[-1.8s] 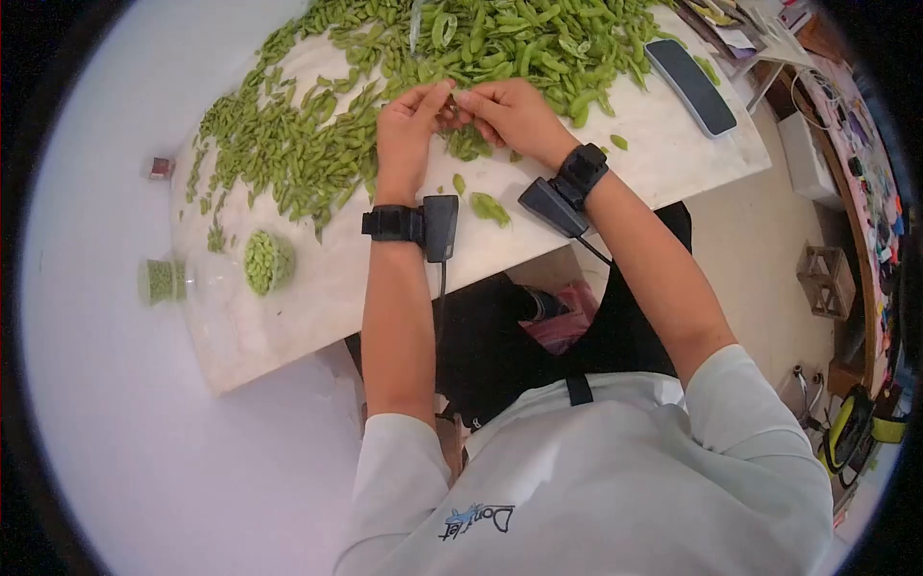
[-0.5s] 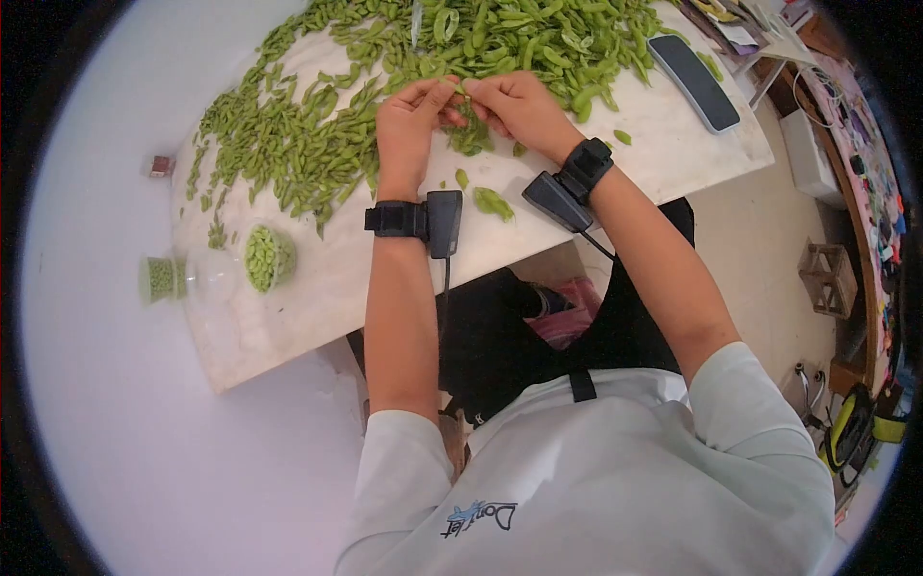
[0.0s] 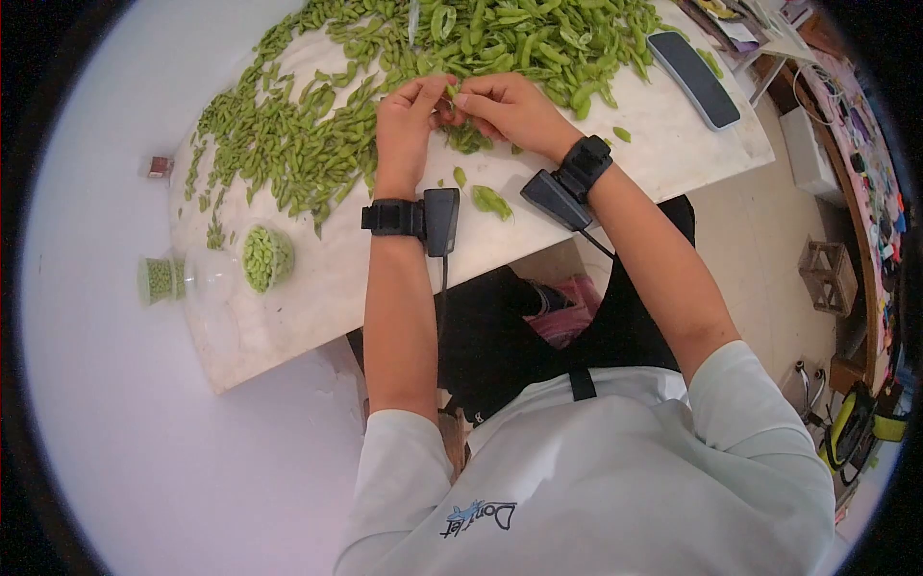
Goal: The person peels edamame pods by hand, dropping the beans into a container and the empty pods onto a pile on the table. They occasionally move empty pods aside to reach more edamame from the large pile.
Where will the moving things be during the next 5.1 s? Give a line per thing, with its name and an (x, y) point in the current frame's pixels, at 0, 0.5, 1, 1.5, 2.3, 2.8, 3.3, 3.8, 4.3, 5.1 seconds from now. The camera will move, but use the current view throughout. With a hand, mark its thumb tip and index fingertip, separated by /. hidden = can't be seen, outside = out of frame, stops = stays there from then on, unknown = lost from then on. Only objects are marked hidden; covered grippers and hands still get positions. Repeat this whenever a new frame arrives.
green edamame pod: (451, 95) (468, 89) (445, 74) (451, 81) (450, 87) (453, 87) (461, 89) (462, 88) (467, 87) (457, 84)
left hand: (440, 80)/(452, 81) (467, 99)/(466, 87) (443, 82)/(448, 70) (449, 88)/(452, 80) (448, 85)/(451, 95) (447, 84)/(444, 86) (456, 91)/(451, 89) (460, 90)/(454, 89) (464, 87)/(463, 83) (445, 86)/(452, 73)
right hand: (457, 101)/(467, 125) (472, 80)/(485, 108) (468, 80)/(486, 108) (462, 83)/(468, 108) (457, 95)/(461, 118) (461, 95)/(456, 85) (462, 101)/(467, 88) (465, 101)/(470, 88) (468, 96)/(473, 91) (470, 89)/(467, 78)

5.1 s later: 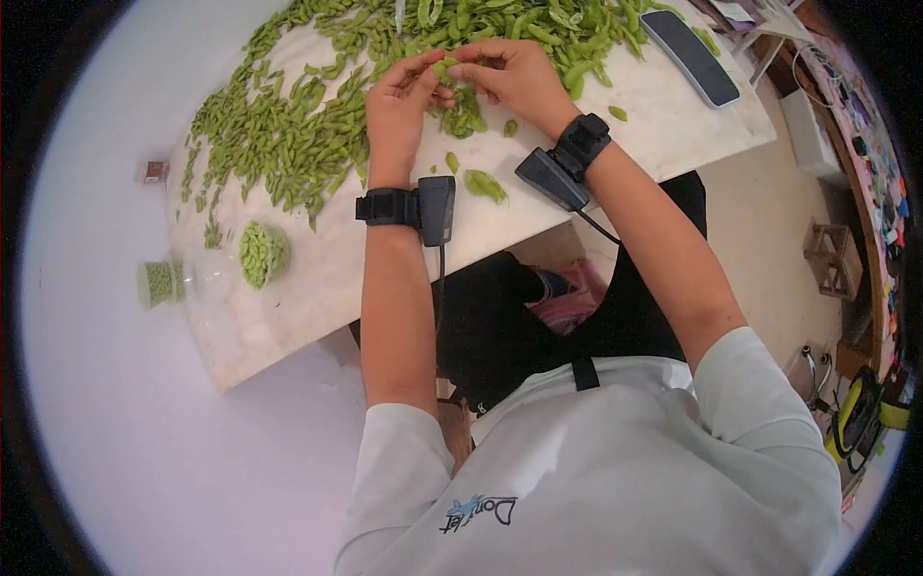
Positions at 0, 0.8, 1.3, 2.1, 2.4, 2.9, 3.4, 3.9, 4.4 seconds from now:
green edamame pod: (444, 68) (479, 42) (463, 44) hidden hidden hidden hidden hidden hidden
green edamame pod: hidden hidden hidden hidden hidden hidden hidden (285, 159) (356, 76)
left hand: (433, 70)/(439, 58) (452, 92)/(446, 80) (441, 86)/(433, 83) (235, 259)/(244, 254) (235, 212)/(240, 196) (275, 161)/(275, 138) (275, 164)/(281, 152) (290, 165)/(291, 151) (340, 72)/(357, 73)
right hand: (458, 72)/(455, 62) (489, 36)/(491, 46) (467, 54)/(466, 47) (474, 43)/(463, 52) (480, 46)/(466, 53) (475, 50)/(466, 58) (477, 51)/(470, 59) (476, 53)/(468, 60) (472, 42)/(457, 61)

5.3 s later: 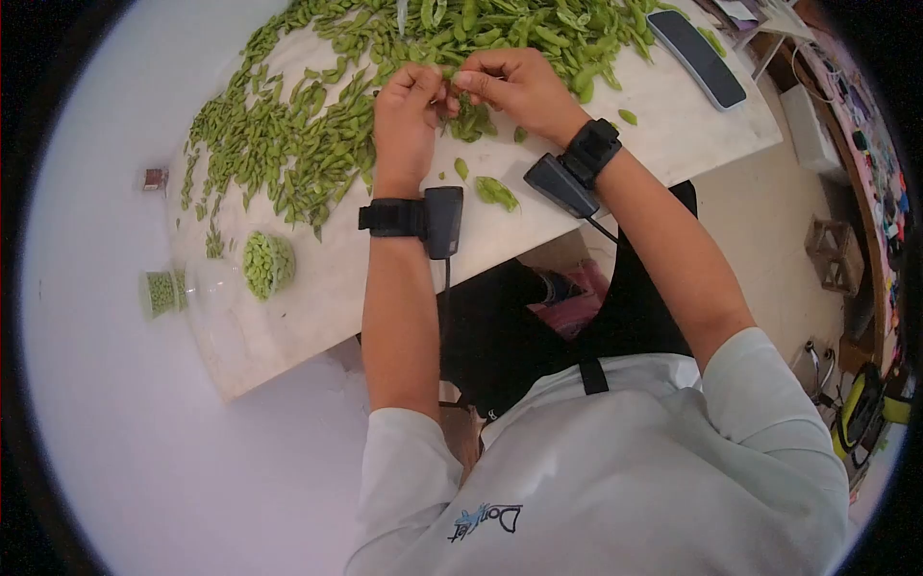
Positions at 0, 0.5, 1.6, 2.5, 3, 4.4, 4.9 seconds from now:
left hand: (431, 69)/(438, 81) (448, 75)/(454, 63) (427, 69)/(433, 59) (440, 76)/(448, 74) stops
right hand: (459, 82)/(461, 92) (459, 83)/(469, 97) (465, 59)/(464, 67) (455, 89)/(460, 80) (456, 97)/(461, 87) stops

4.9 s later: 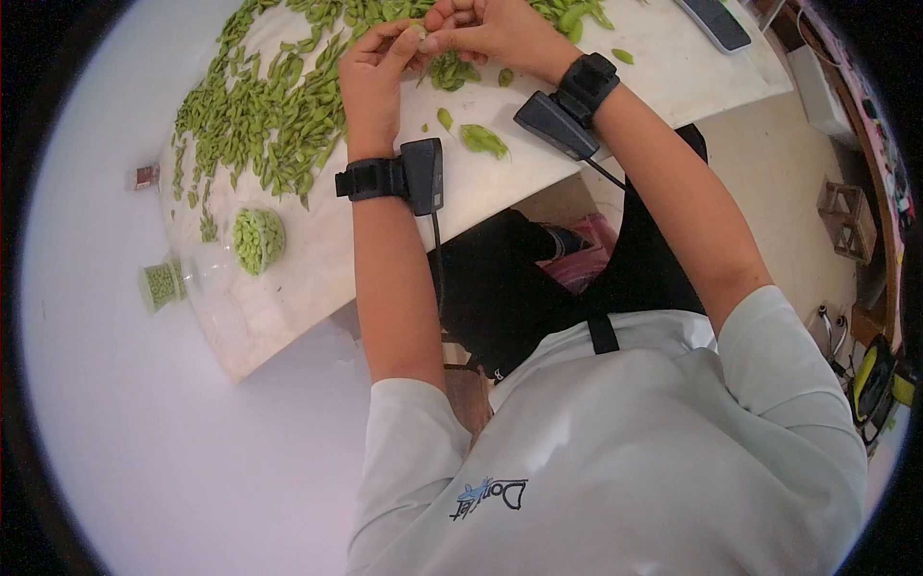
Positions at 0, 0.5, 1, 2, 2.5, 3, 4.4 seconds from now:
left hand: (412, 32)/(415, 25) (410, 37)/(416, 29) (412, 38)/(428, 30) (410, 35)/(415, 33) (415, 30)/(417, 22) (412, 30)/(413, 26) (393, 25)/(411, 24)

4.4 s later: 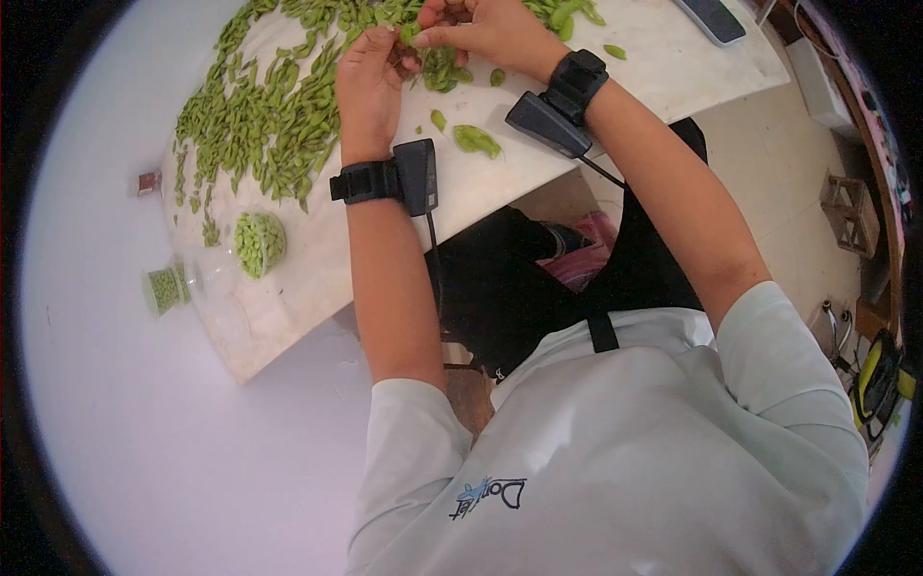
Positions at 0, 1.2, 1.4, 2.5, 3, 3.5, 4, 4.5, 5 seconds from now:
green edamame pod: hidden hidden hidden hidden hidden hidden hidden (321, 95) (303, 78)
left hand: (382, 30)/(400, 28) (417, 37)/(410, 34) (417, 36)/(407, 28) (424, 34)/(413, 31) (314, 55)/(308, 62) (243, 253)/(236, 241) (283, 119)/(280, 107) (335, 98)/(327, 88) (319, 76)/(312, 69)
right hand: (420, 34)/(428, 28) (426, 15)/(436, 39) (426, 18)/(436, 39) (426, 11)/(452, 32) outside outside outside outside outside

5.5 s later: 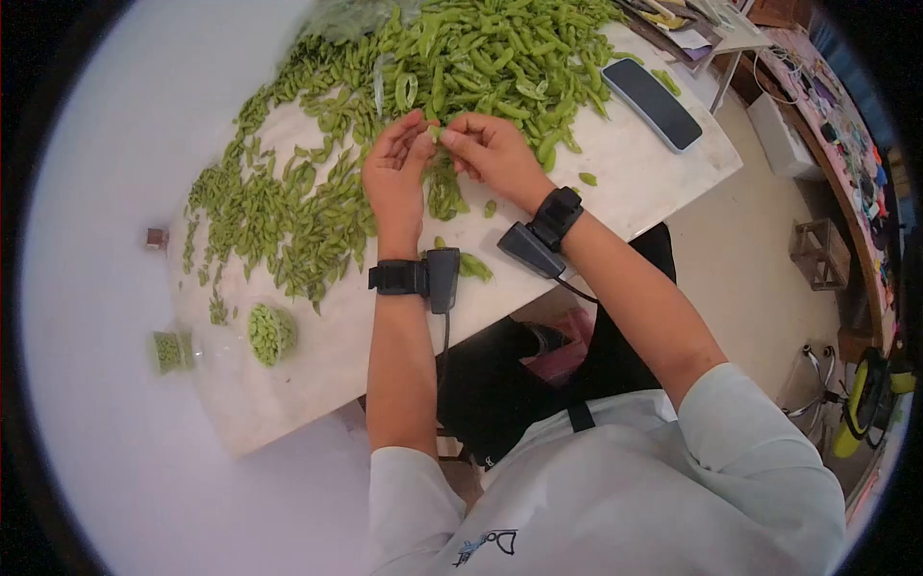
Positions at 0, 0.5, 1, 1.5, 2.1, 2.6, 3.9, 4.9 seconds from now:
green edamame pod: (436, 134) (425, 146) (424, 145) (433, 149) (435, 147) (440, 149) (438, 156) (432, 157)
left hand: (424, 133)/(415, 114) (427, 150)/(424, 138) (423, 152)/(421, 142) (423, 148)/(427, 149) (420, 147)/(424, 149) (443, 165)/(433, 144) (432, 154)/(438, 149) (406, 146)/(409, 137)
right hand: (447, 136)/(446, 145) (438, 149)/(438, 156) (436, 149)/(437, 149) (431, 160)/(430, 144) (438, 155)/(434, 143) (444, 143)/(446, 146) (439, 145)/(447, 166) (440, 146)/(441, 163)

